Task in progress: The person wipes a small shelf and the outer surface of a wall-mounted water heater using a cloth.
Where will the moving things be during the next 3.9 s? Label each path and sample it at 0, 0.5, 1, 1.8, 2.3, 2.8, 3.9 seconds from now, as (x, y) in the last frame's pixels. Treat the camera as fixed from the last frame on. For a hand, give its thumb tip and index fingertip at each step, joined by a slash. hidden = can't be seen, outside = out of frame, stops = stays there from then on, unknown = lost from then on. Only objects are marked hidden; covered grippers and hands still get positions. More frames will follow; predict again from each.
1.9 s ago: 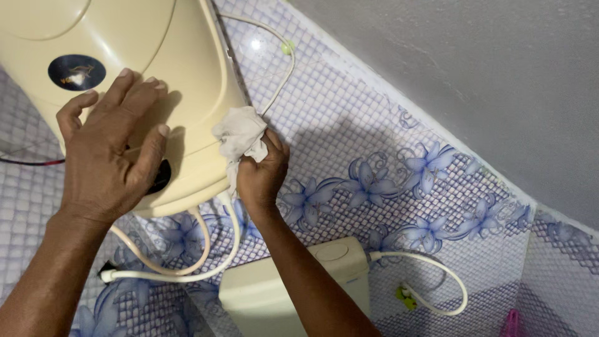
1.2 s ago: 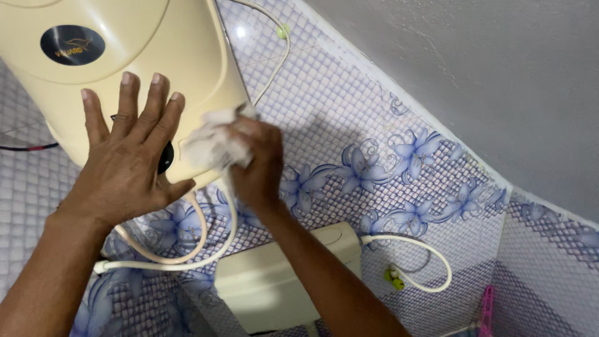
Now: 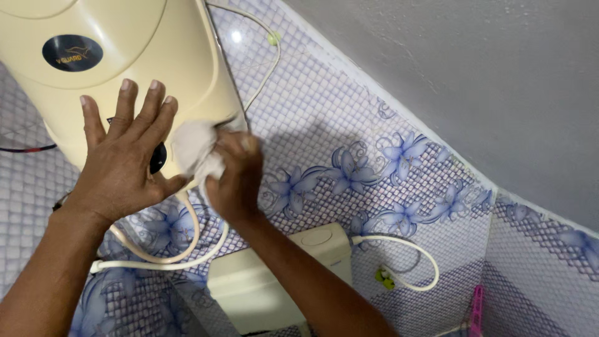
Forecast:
off-white cleaning cloth: (199, 150) (187, 149) (179, 145) (198, 160) (233, 174) (231, 172) (210, 190)
left hand: (192, 186)/(171, 102) (191, 189)/(169, 103) (170, 179)/(170, 102) (174, 136)/(172, 105) (208, 130)/(212, 115) (217, 135)/(222, 127) (221, 135)/(230, 116)
right hand: (221, 162)/(217, 137) (206, 163)/(199, 140) (197, 166)/(188, 139) (221, 170)/(214, 144) (230, 165)/(248, 153) (233, 169)/(246, 157) (215, 179)/(221, 164)

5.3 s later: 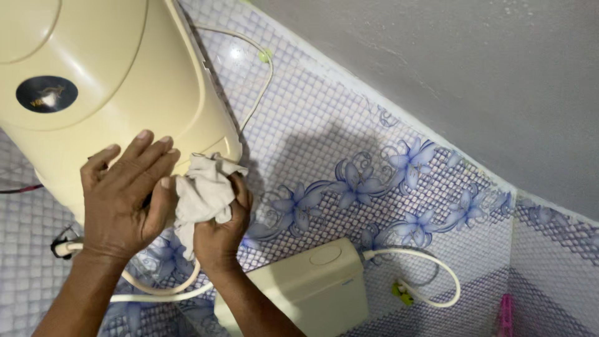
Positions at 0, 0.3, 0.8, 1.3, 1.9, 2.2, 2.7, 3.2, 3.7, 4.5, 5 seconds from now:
off-white cleaning cloth: (204, 192) (247, 135) (243, 118) (240, 120) (230, 108) (192, 22) (209, 67) (207, 72) (179, 17) (199, 56) outside
left hand: (171, 176)/(178, 154) (175, 160)/(179, 144) (214, 135)/(201, 103) (210, 115)/(200, 104) (201, 96)/(195, 82) (177, 66)/(156, 37) (175, 69)/(163, 43) (154, 47)/(149, 10) (145, 37)/outside stops
right hand: (199, 193)/(220, 170) (245, 142)/(248, 134) (245, 122)/(245, 113) (240, 120)/(239, 110) (231, 109)/(231, 105) (197, 30)/(201, 30) (213, 68)/(215, 60) (207, 65)/(209, 51) (189, 28)/(191, 9) (202, 53)/(202, 39) outside

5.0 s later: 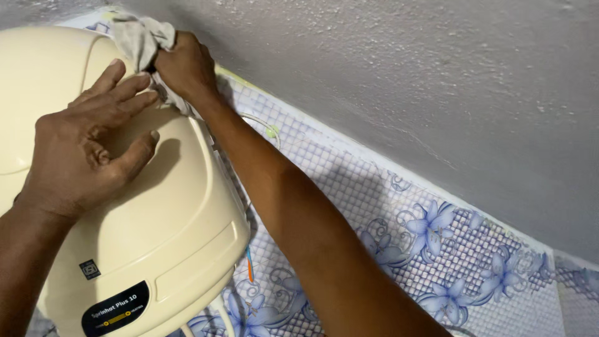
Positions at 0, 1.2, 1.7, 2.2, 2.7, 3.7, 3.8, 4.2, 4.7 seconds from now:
off-white cleaning cloth: (142, 42) (193, 130) (175, 134) (142, 69) (173, 124) (164, 228) (185, 211) (146, 158) outside
left hand: (150, 145)/(150, 101) (151, 145)/(151, 101) (149, 141)/(135, 82) (148, 128)/(104, 50) (148, 127)/(110, 55) (141, 119)/(112, 62) (136, 112)/(113, 64) (128, 154)/(71, 117) outside
right hand: (153, 50)/(159, 48) (191, 115)/(188, 114) (188, 138)/(173, 107) (152, 78)/(147, 51) (175, 129)/(174, 102) (188, 211)/(154, 183) (186, 194)/(159, 163) (154, 173)/(145, 150) (121, 139)/(124, 100)

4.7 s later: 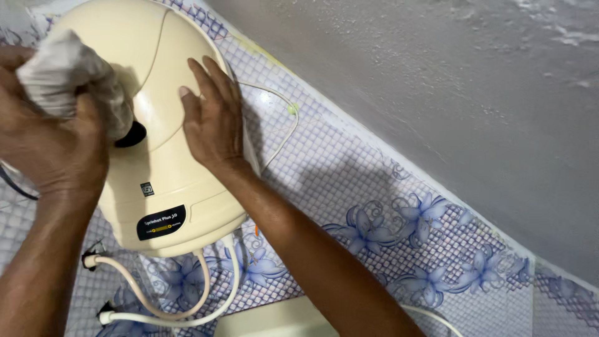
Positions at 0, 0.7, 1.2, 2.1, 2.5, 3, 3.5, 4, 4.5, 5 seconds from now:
off-white cleaning cloth: (73, 80) (112, 87) (130, 103) (110, 79) (109, 93) (82, 94) (131, 96) (125, 108) (119, 46) (134, 101)
left hand: (81, 108)/(55, 79) (139, 120)/(120, 73) (156, 135)/(143, 95) (127, 112)/(119, 87) (136, 109)/(123, 84) (104, 121)/(96, 98) (161, 120)/(155, 91) (165, 142)/(161, 108) (205, 69)/(186, 52) (151, 136)/(144, 100)
right hand: (183, 93)/(189, 63) (166, 101)/(163, 70) (161, 105)/(161, 72) (173, 101)/(172, 73) (171, 101)/(168, 73) (175, 102)/(169, 76) (178, 102)/(191, 66) (172, 105)/(193, 65) (176, 99)/(203, 60) (172, 114)/(200, 68)

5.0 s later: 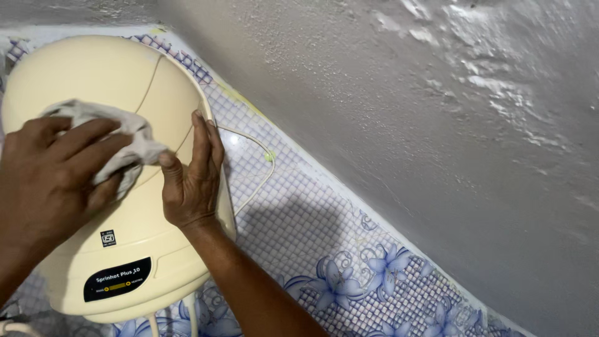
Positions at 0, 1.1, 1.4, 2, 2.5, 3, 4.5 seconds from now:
off-white cleaning cloth: (114, 140) (112, 110) (146, 85) (149, 80) (125, 114) (228, 106) (208, 120)
left hand: (126, 178)/(125, 141) (189, 121)/(169, 111) (222, 115)/(200, 107) (215, 101)/(199, 93) (215, 135)/(195, 128) (226, 90)/(217, 94) (173, 51)/(160, 37)
right hand: (161, 160)/(194, 116) (206, 158)/(224, 128) (202, 160)/(220, 128) (205, 159)/(215, 128) (203, 162)/(215, 135) (200, 141)/(230, 117) (203, 81)/(190, 73)

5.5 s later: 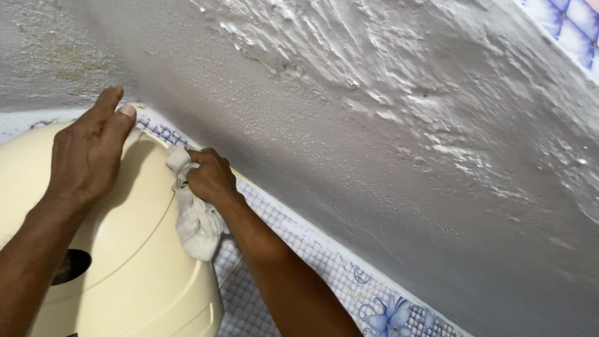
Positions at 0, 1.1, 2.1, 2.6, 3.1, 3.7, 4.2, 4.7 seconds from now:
off-white cleaning cloth: (195, 213) (202, 219) (197, 243) (175, 212) (160, 222) (145, 228) (146, 246) (157, 234)
left hand: (125, 108)/(113, 90) (134, 109)/(108, 90) (156, 127)/(123, 103) (156, 124)/(121, 99) (143, 120)/(112, 94) (143, 123)/(117, 96) (132, 117)/(111, 92) (145, 127)/(123, 99)
right hand: (191, 174)/(183, 157) (197, 181)/(185, 161) (192, 199)/(186, 184) (166, 160)/(153, 151) (150, 167)/(144, 155) (143, 184)/(142, 173) (152, 203)/(140, 192) (167, 194)/(160, 181)

